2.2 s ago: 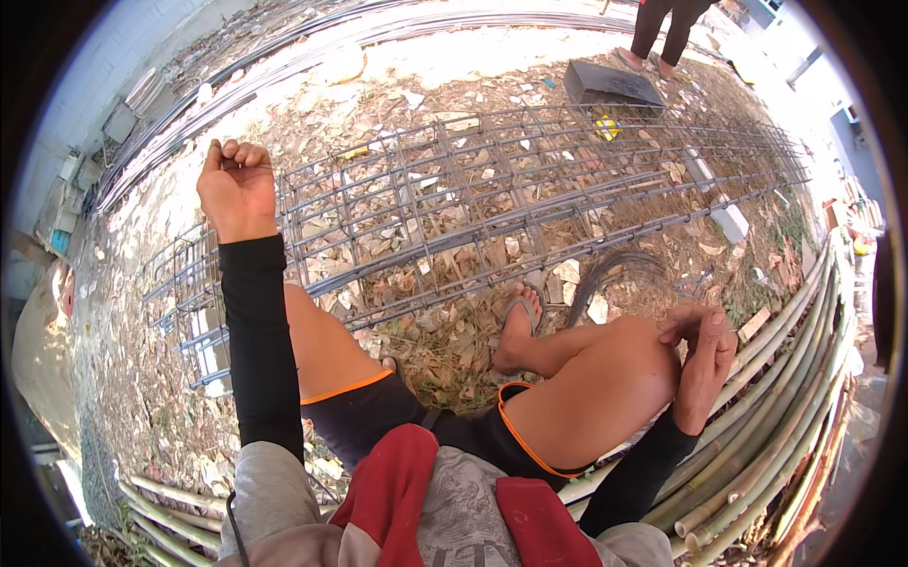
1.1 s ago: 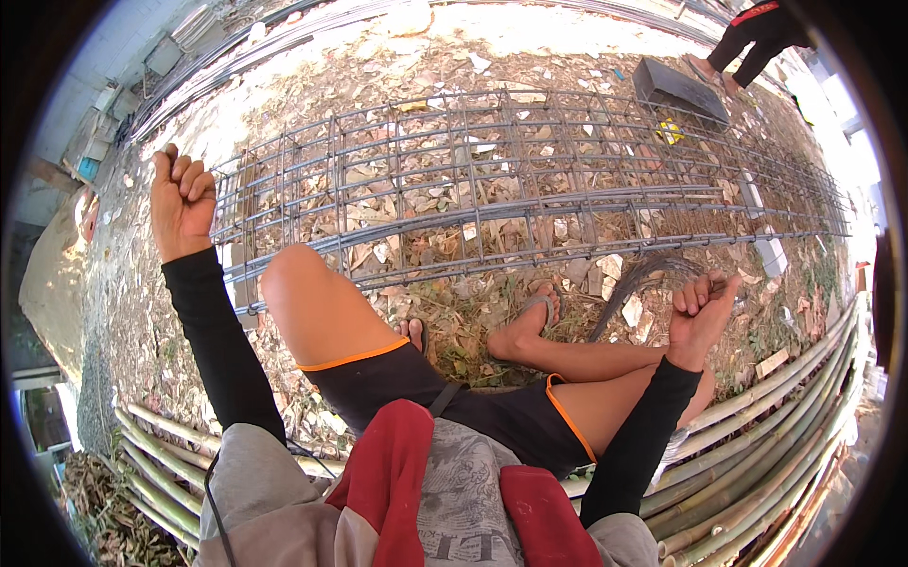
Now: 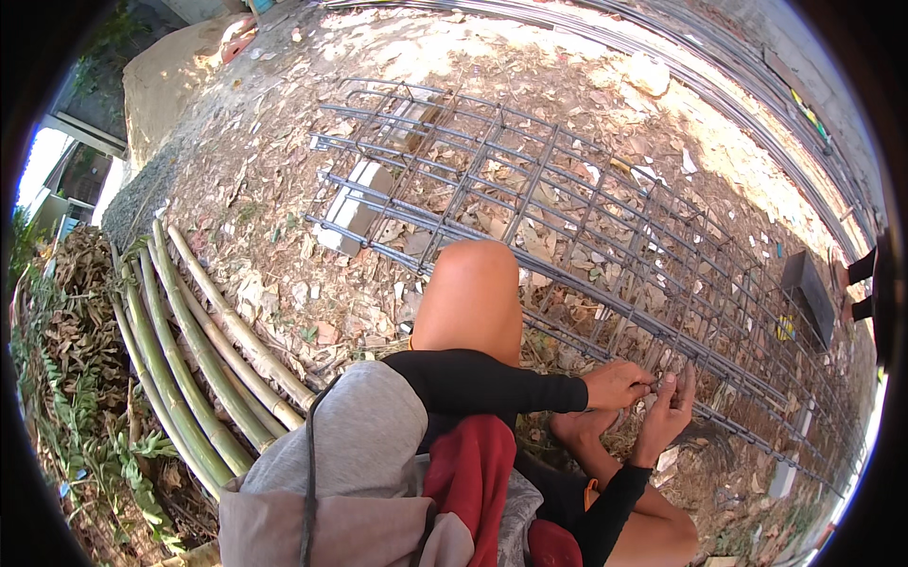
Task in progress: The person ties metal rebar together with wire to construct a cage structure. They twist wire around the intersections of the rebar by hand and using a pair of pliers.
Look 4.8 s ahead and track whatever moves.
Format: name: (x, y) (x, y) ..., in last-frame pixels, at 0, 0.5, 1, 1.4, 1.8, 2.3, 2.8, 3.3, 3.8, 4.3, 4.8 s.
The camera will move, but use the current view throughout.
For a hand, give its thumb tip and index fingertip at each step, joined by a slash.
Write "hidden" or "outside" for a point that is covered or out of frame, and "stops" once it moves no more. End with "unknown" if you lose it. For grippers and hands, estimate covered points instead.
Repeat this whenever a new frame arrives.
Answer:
thin tie wire: (658, 388) (659, 395) (657, 406) (658, 400) (660, 398) (670, 390) (624, 313) (622, 308) (621, 312) (634, 327) (644, 311)
left hand: (646, 390)/(643, 392) (641, 403)/(640, 401) (640, 417)/(632, 421) (646, 409)/(633, 417) (651, 404)/(641, 414) (666, 386)/(670, 388) (623, 243)/(634, 249) (619, 206)/(631, 208) (612, 182)/(625, 186) (637, 226)/(649, 231) (648, 240)/(660, 245)
right hand: (675, 378)/(695, 364) (679, 381)/(702, 365) (686, 388)/(698, 376) (677, 391)/(681, 377) (666, 394)/(667, 382) (682, 390)/(685, 378) (623, 370)/(598, 388) (610, 409)/(591, 418) (613, 442)/(597, 449) (611, 429)/(595, 430) (626, 392)/(631, 372)

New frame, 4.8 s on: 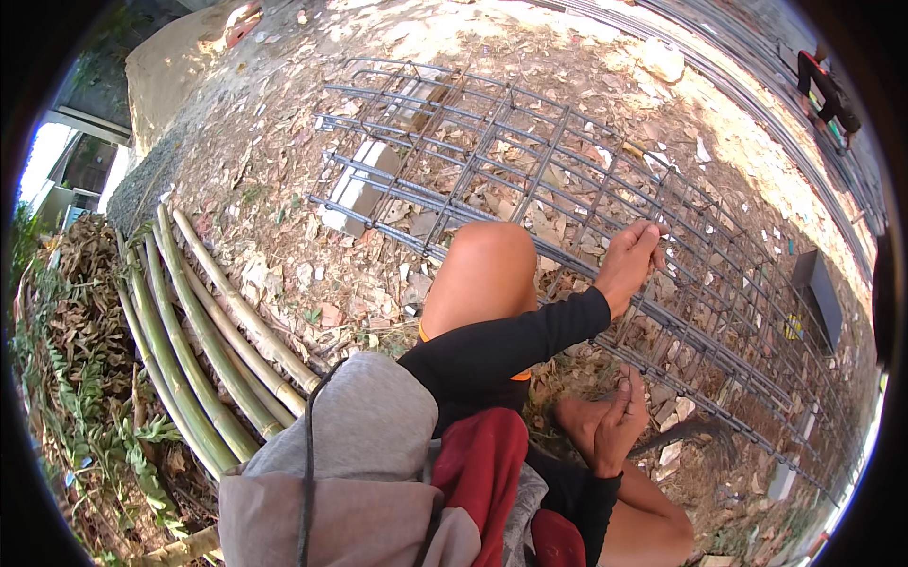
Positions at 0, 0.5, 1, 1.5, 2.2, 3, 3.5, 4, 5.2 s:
thin tie wire: (650, 301) (681, 322) (675, 362) (639, 353) (671, 373) (654, 361) stops
left hand: (655, 228)/(668, 233) (687, 291)/(688, 298) (678, 344)/(671, 359) (640, 334)/(636, 340) (648, 356)/(648, 346) (651, 365)/(645, 358) (648, 364)/(643, 356) (657, 357)/(647, 350) (652, 362)/(643, 356)
right hand: (629, 384)/(635, 363) (668, 369)/(676, 346) (670, 384)/(676, 368) (642, 385)/(647, 365) (698, 404)/(701, 392) (675, 358)/(676, 361) (665, 361)/(670, 359) (677, 369)/(677, 369) (658, 367)/(670, 367)

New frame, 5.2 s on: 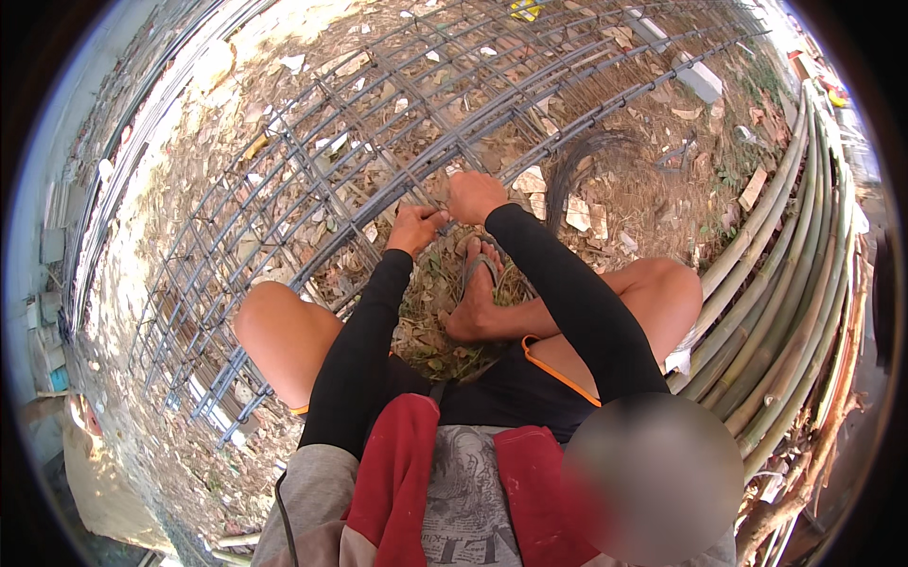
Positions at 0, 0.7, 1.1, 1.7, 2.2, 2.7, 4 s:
thin tie wire: (447, 214) (437, 214) (444, 221) (441, 219) (444, 215) (444, 226) (424, 234)
left hand: (448, 215)/(443, 218) (438, 212)/(434, 218) (441, 211)/(438, 218) (439, 213)/(436, 219) (437, 215)/(436, 216) (435, 212)/(427, 213) (430, 214)/(416, 212)
right hand: (451, 214)/(462, 195) (441, 212)/(453, 209) (449, 220)/(449, 220) (445, 224)/(454, 228) (451, 224)/(458, 224) (463, 249)/(463, 235) (402, 260)/(409, 259)

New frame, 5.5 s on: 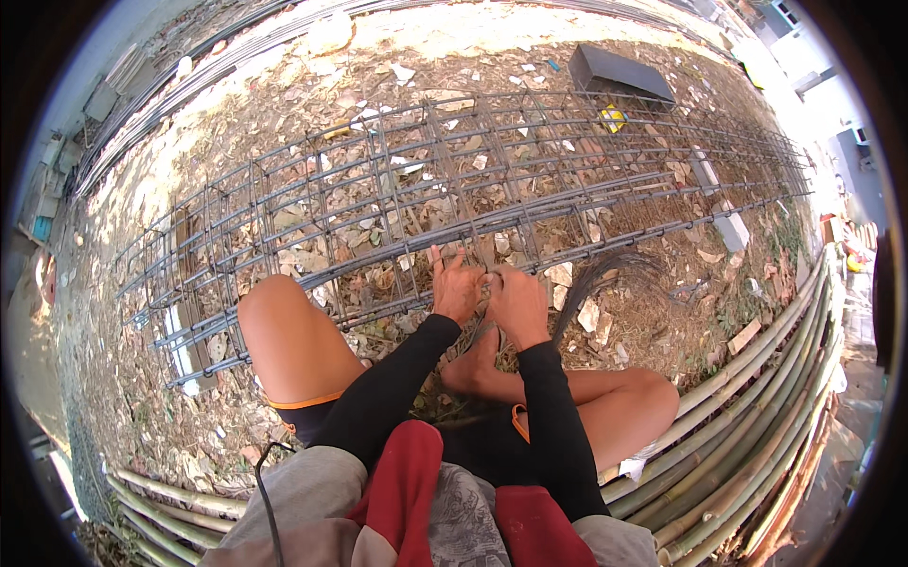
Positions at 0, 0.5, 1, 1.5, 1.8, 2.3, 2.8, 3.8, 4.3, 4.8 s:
thin tie wire: (485, 278) (481, 256) (485, 256) (497, 273) (499, 281) (495, 280) (492, 281) (478, 275) (482, 274) (489, 273)
left hand: (485, 275)/(482, 277) (497, 289)/(496, 282) (491, 284)/(493, 282) (493, 280)/(490, 279) (497, 276)/(490, 271) (492, 272)/(482, 278) (493, 275)/(480, 284) (485, 268)/(475, 271) (485, 269)/(475, 274) (493, 272)/(481, 281)
right hand: (492, 284)/(494, 282) (468, 228)/(472, 239) (482, 229)/(485, 250) (502, 273)/(511, 277) (505, 276)/(504, 287) (499, 277)/(504, 291) (499, 281)/(491, 287) (516, 398)/(525, 394) (530, 398)/(540, 394) (696, 363)/(699, 344)

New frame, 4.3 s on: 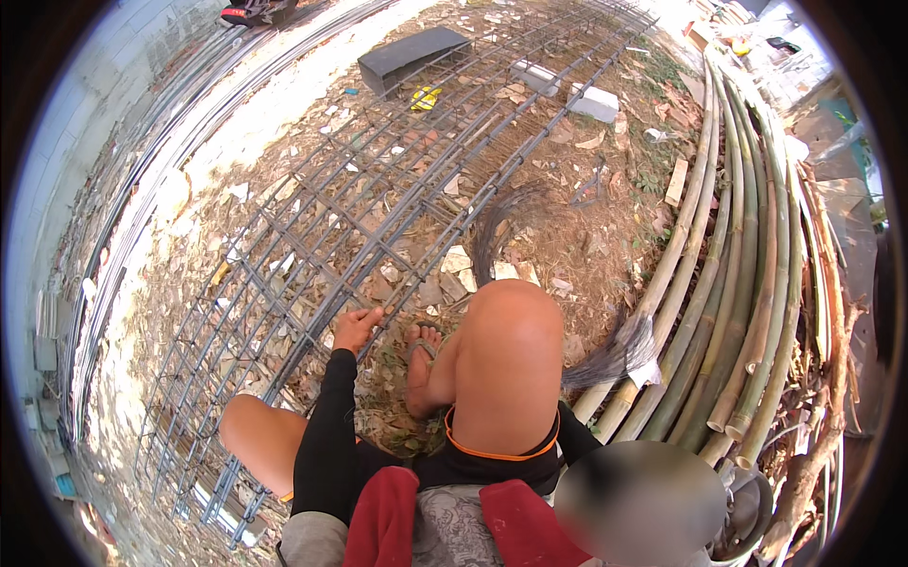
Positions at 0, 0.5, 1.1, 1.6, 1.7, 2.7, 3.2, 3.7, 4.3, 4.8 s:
long-handled metal pliers: hidden (593, 223) (426, 306) (422, 323) (423, 325) (421, 328) stops
right hand: (504, 381)/(512, 370) (593, 255)/(589, 234) (452, 327)/(438, 294) (453, 340)/(440, 308) (453, 344)/(437, 313) (440, 343)/(446, 317) (429, 355)/(436, 334) (441, 346)/(451, 329) (435, 354)/(444, 331) (430, 357)/(438, 365)

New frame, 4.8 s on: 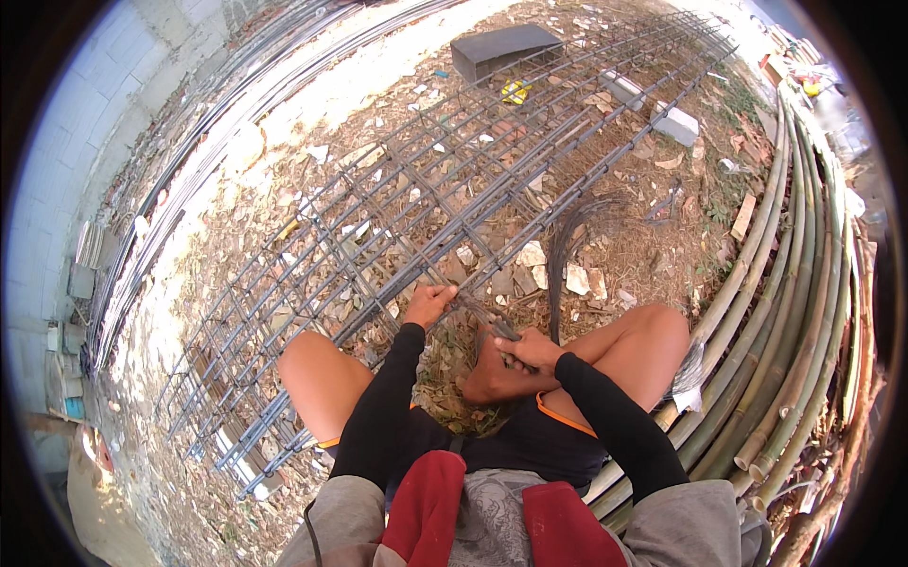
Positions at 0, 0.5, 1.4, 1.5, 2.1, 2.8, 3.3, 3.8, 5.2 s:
thin tie wire: (458, 292) (455, 313) (453, 311) (467, 316) (471, 313) (476, 314) (420, 288) (257, 300) hidden
long-handled metal pliers: (492, 320) (493, 326) (493, 349) (499, 348) (496, 343) (506, 328) (519, 345) hidden hidden
left hand: (455, 287)/(454, 298) (452, 310)/(456, 322) (445, 312)/(448, 319) (462, 316)/(463, 325) (467, 321)/(468, 322) (480, 333)/(483, 328) (419, 287)/(432, 282) (247, 310)/(261, 292) (445, 331)/(464, 313)
right hand: (496, 344)/(502, 353) (504, 348)/(520, 326) (482, 341)/(482, 359) (483, 353)/(490, 353) (496, 340)/(504, 340) (522, 346)/(525, 330) (556, 350)/(531, 332) (646, 295)/(653, 289) (474, 298)/(490, 314)

